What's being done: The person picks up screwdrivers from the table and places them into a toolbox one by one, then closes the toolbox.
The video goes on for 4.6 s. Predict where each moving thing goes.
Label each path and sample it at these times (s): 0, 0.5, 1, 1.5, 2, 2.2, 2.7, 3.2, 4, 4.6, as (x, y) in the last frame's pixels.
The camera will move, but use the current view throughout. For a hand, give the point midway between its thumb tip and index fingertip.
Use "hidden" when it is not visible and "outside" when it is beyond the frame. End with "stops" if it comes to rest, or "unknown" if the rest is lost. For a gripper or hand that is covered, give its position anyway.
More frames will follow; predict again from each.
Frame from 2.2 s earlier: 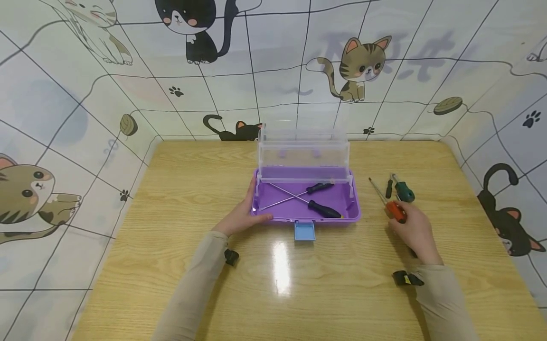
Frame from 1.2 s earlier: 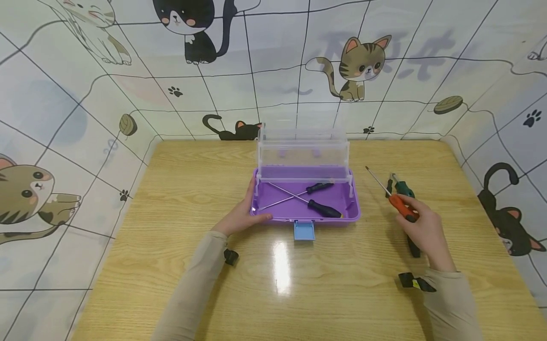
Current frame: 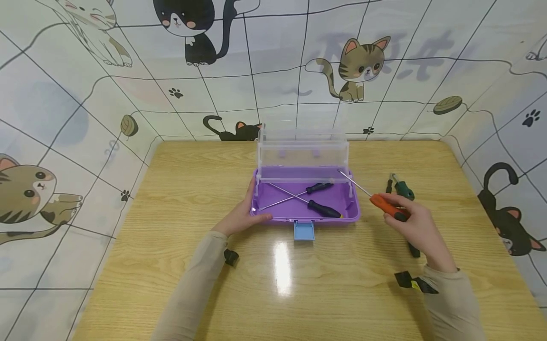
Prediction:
red-handled screwdriver: (374, 198) (356, 200) (339, 194) (322, 194) (311, 199) (308, 203) (304, 215) stops
right hand: (387, 205) (369, 207) (352, 200) (336, 199) (324, 202) (321, 205) (325, 201) (339, 197) (356, 197) (377, 198)

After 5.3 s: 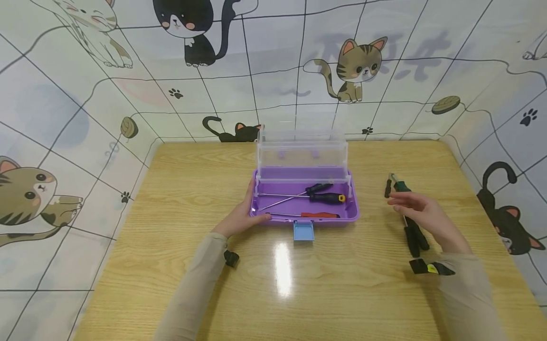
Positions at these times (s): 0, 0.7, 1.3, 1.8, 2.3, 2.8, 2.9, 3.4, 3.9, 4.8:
small black screwdriver: (414, 225) (414, 225) (414, 225) (414, 225) (411, 221) (412, 218) (412, 217) (407, 209) (397, 199) (382, 192)
right hand: (396, 201) (419, 212) (423, 220) (417, 222) (418, 224) (420, 222) (420, 221) (418, 213) (408, 202) (393, 196)

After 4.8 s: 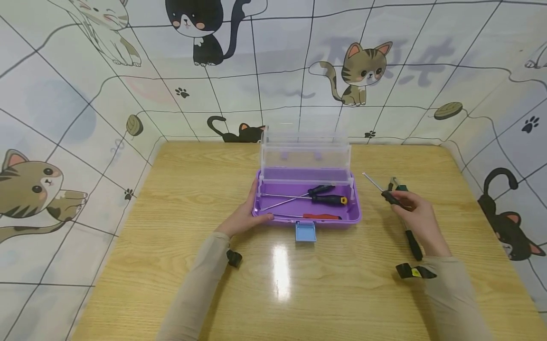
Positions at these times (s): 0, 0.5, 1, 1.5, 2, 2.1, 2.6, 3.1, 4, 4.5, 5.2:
small black screwdriver: (385, 193) (381, 188) (375, 183) (372, 175) (364, 170) (362, 169) (351, 166) (335, 162) (308, 166) stops
right hand: (395, 198) (390, 192) (385, 186) (382, 179) (374, 173) (373, 172) (361, 169) (346, 165) (317, 165) (318, 164) (329, 165)

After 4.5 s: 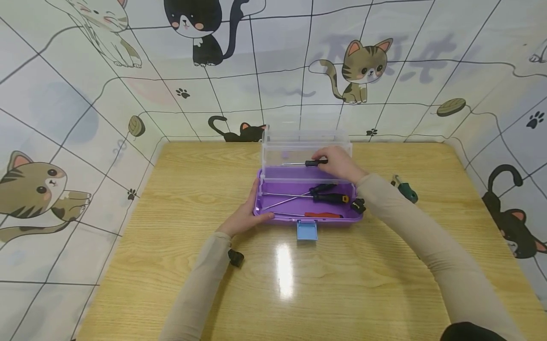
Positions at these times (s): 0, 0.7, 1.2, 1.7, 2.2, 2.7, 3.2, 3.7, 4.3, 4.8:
right hand: (319, 163) (330, 163) (336, 167) (342, 170) (351, 171) (361, 173) (368, 176) (377, 185) (389, 199) (403, 209)

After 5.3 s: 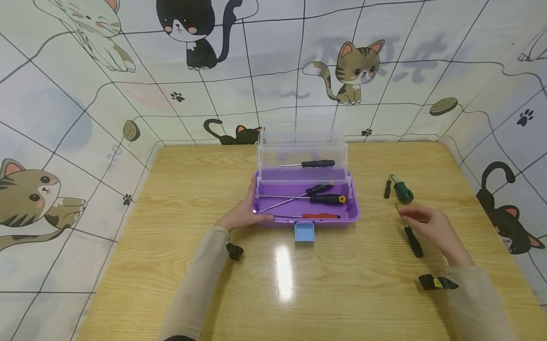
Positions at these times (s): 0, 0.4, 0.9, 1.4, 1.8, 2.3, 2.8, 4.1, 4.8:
small black screwdriver: (408, 229) (408, 229) (408, 229) (408, 230) (408, 229) (403, 224) (397, 219) (383, 198) (374, 190)
right hand: (405, 215) (409, 219) (411, 226) (410, 231) (410, 230) (406, 226) (400, 220) (387, 199) (377, 191)

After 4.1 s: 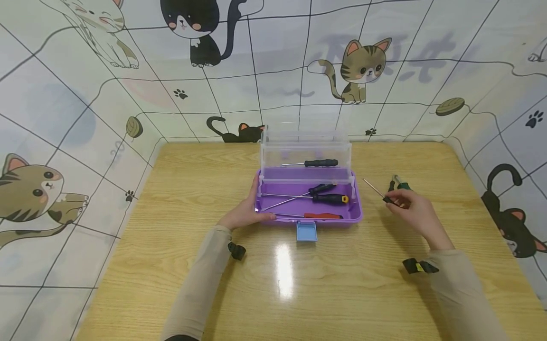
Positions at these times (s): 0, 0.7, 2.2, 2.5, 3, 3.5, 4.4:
small black screwdriver: (387, 199) (377, 191) (339, 175) (326, 175) (310, 174) stops
right hand: (391, 200) (380, 192) (345, 176) (331, 176) (315, 174) (314, 173) (320, 169)

